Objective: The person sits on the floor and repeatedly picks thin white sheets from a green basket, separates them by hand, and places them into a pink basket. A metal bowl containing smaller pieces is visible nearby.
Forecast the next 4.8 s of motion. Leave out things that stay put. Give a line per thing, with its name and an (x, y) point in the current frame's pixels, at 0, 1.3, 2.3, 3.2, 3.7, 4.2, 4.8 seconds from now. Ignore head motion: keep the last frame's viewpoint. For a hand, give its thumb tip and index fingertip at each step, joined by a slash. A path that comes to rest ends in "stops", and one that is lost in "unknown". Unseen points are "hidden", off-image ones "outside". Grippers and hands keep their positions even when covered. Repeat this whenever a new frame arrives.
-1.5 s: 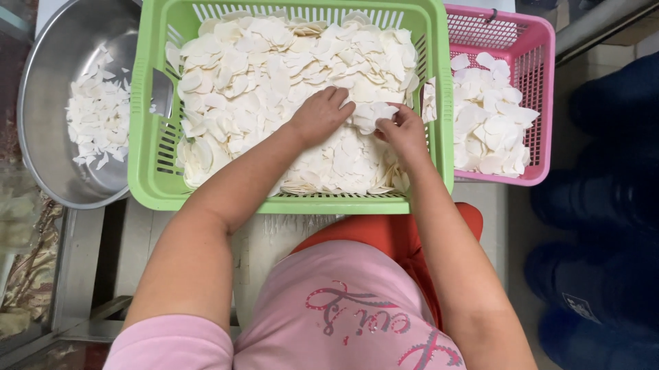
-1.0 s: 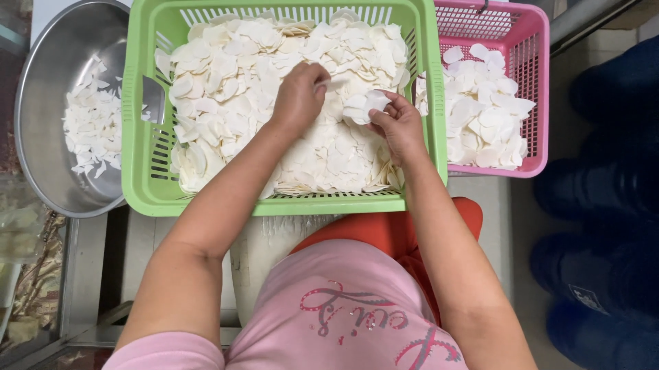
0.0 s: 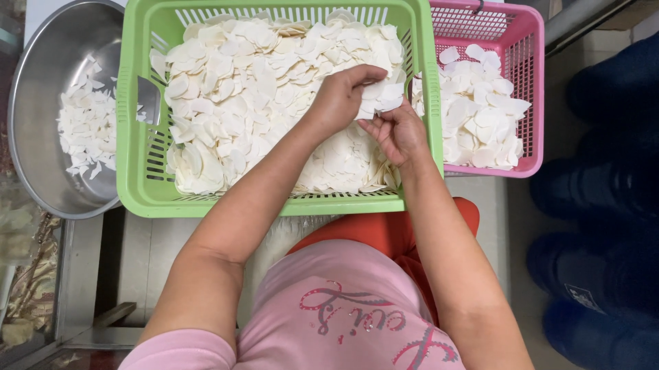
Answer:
bunch of thin white slices: hidden hidden (354, 109) (349, 118) (371, 106) (503, 110) hidden
left hand: (359, 89)/(384, 73) (360, 119)/(368, 114) (350, 115)/(355, 95) (359, 114)/(355, 100) (371, 92)/(368, 84) (489, 97)/(489, 80) (438, 84)/(439, 86)
right hand: (380, 115)/(384, 87) (481, 112)/(478, 78) (373, 109)/(373, 103) (372, 116)/(364, 117) (398, 107)/(389, 92) (531, 123)/(536, 111) (439, 92)/(430, 83)

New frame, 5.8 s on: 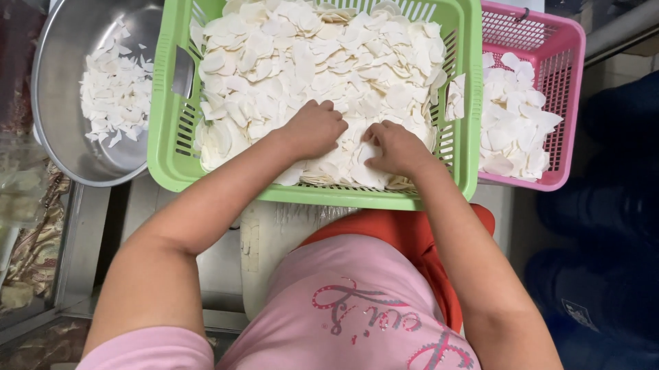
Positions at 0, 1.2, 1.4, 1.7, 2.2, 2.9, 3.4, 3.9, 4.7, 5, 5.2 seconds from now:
bunch of thin white slices: hidden (366, 92) (377, 92) (390, 99) (405, 103) (402, 103) (404, 109) (509, 91) hidden hidden hidden
small white slice fragment: hidden hidden hidden hidden hidden hidden (388, 87) (176, 36) hidden hidden hidden
left hand: (334, 144)/(338, 131) (359, 93)/(356, 86) (362, 93)/(365, 77) (370, 92)/(376, 85) (377, 115)/(391, 81) (385, 103)/(390, 83) (382, 93)/(391, 90) (174, 49)/(182, 47) (321, 123)/(332, 112) (348, 130)/(355, 124) (358, 129)/(358, 125)
right hand: (366, 165)/(367, 142) (393, 120)/(396, 109) (400, 116)/(402, 96) (395, 110)/(404, 95) (423, 106)/(424, 95) (406, 111)/(417, 97) (403, 113)/(414, 101) (509, 95)/(520, 96) (455, 95)/(464, 71) (406, 117)/(406, 100) (403, 144)/(386, 121)

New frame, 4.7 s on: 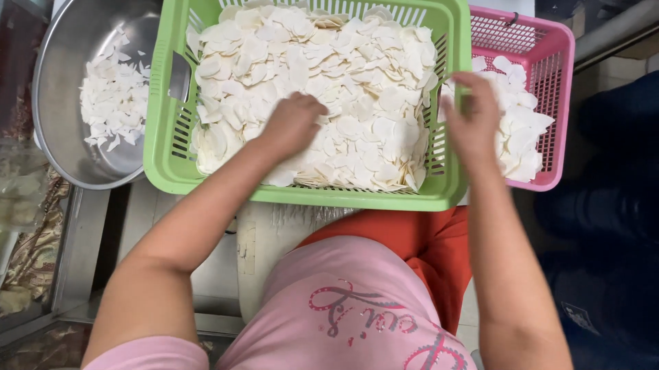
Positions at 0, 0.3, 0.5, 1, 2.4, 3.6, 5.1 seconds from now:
bunch of thin white slices: hidden hidden hidden (357, 110) (427, 96) hidden hidden
left hand: (316, 125)/(327, 114) (343, 133)/(350, 127) (353, 131)/(353, 128) (348, 106)/(360, 101) (419, 86)/(425, 73) (400, 152)/(405, 154) (388, 118)/(397, 105)
right hand: (446, 96)/(453, 73) (399, 118)/(399, 102) (398, 145)/(381, 123) (395, 143)/(382, 129) (421, 105)/(430, 92) (483, 111)/(495, 91) (417, 103)/(392, 107)

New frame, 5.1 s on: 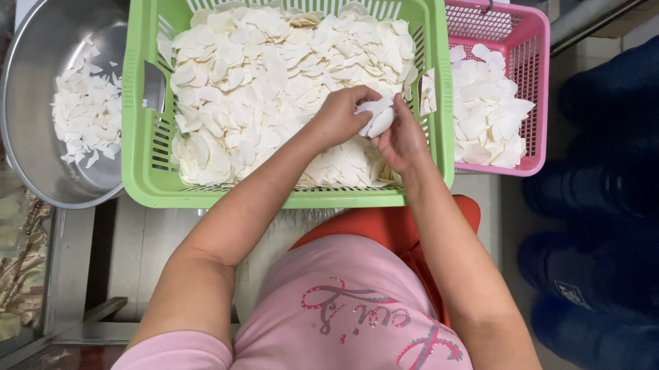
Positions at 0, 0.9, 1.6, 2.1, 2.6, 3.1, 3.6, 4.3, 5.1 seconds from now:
bunch of thin white slices: (378, 114) (412, 98) hidden hidden hidden hidden hidden hidden hidden
few oval white slices: hidden hidden hidden hidden (370, 108) (384, 107) (392, 105) (397, 104) hidden
left hand: (370, 114)/(379, 99) (94, 72)/(58, 46) (341, 136)/(366, 137) (353, 138)/(366, 134) (359, 106)/(365, 101) (364, 99)/(367, 92) (375, 100)/(375, 88) (369, 84)/(372, 82) (283, 89)/(298, 77)
right hand: (398, 96)/(375, 101) (420, 95)/(411, 85) (498, 98)/(514, 78) (403, 121)/(394, 109) (379, 125)/(378, 105) (388, 110)/(389, 100) (395, 107)/(393, 91) (393, 109)/(397, 93) (456, 91)/(470, 66)

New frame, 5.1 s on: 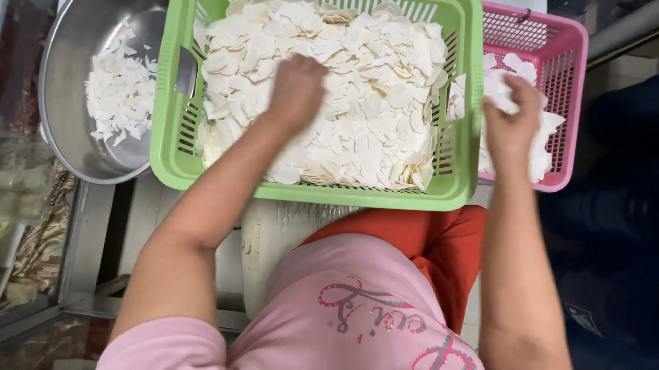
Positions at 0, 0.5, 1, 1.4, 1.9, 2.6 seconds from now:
left hand: (312, 87)/(328, 75) (337, 103)/(343, 85) (324, 86)/(336, 71) (395, 104)/(396, 84) (377, 92)/(384, 87) (397, 110)/(391, 89)
right hand: (486, 101)/(504, 77) (409, 119)/(415, 101) (414, 119)/(419, 102) (413, 110)/(412, 96) (421, 115)/(424, 101) (420, 112)/(425, 97)

